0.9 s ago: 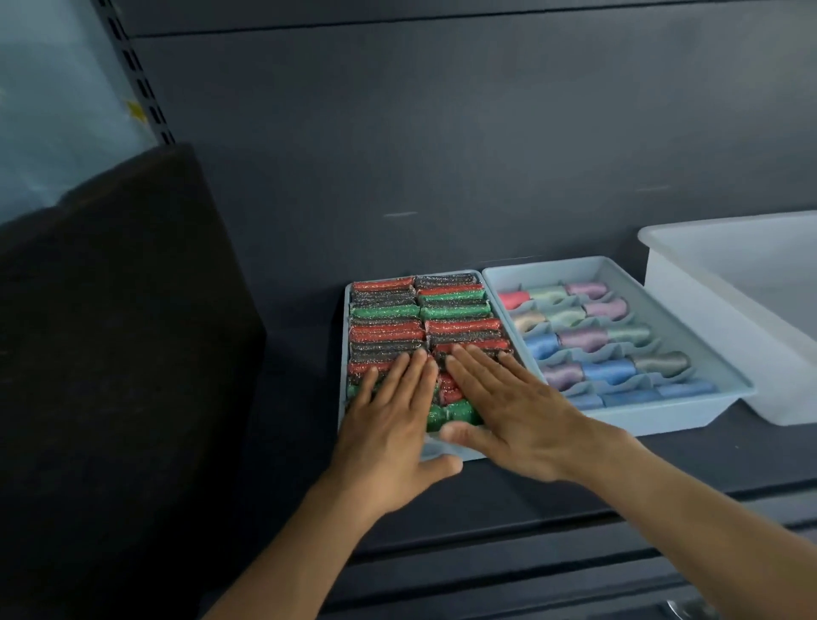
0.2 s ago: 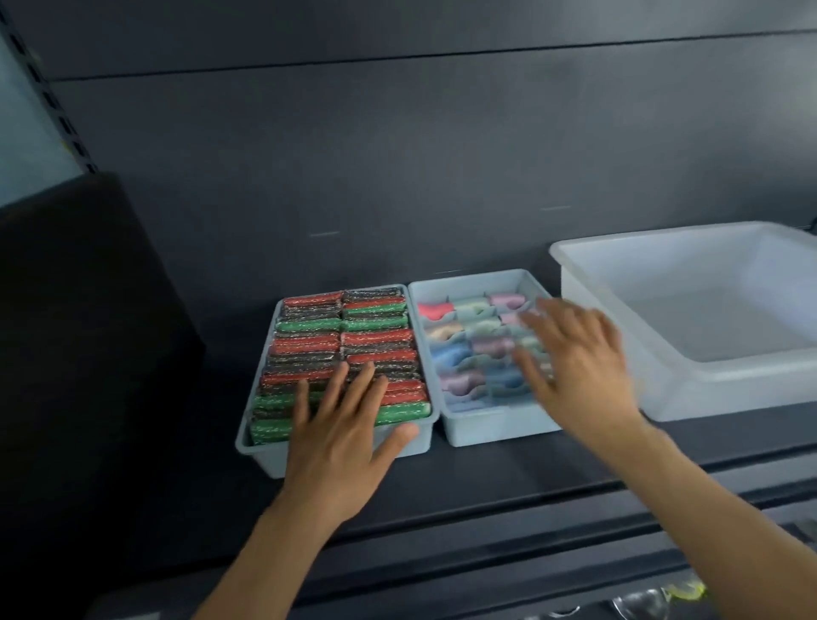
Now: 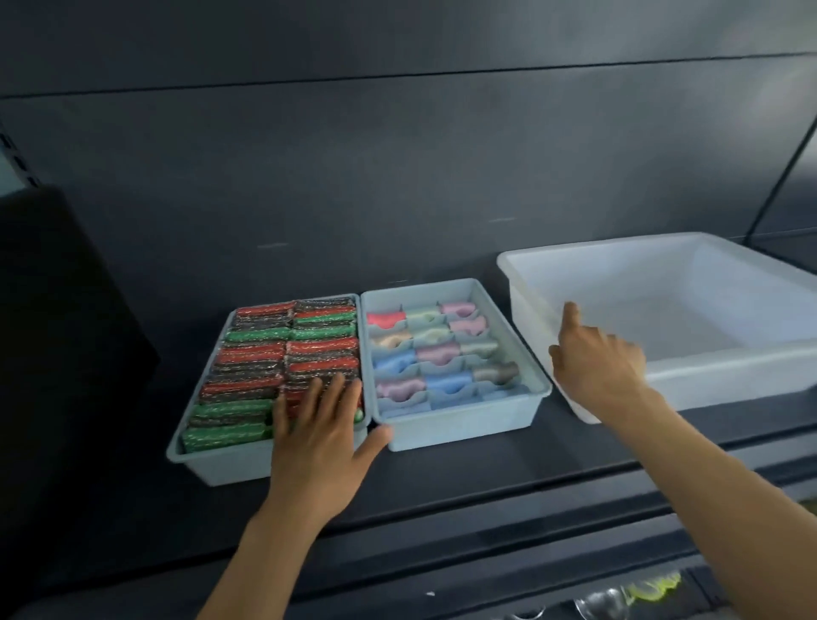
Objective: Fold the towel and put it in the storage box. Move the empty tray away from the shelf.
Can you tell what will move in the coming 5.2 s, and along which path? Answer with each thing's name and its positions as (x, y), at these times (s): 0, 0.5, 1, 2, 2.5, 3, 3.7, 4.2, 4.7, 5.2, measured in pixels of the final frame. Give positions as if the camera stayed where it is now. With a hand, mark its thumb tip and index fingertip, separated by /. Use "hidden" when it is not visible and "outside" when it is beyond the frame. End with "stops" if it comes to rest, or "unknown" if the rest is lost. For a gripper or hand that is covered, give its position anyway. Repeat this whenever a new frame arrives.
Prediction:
empty white plastic tray: (664, 320) (652, 353) (632, 368) (732, 586) outside outside hidden hidden hidden hidden
left hand: (383, 425)/(356, 370) (592, 344)/(562, 307) (603, 299)/(587, 274) (688, 603)/(720, 540) outside unknown
right hand: (560, 347)/(575, 312) (758, 431)/(719, 390) outside outside unknown

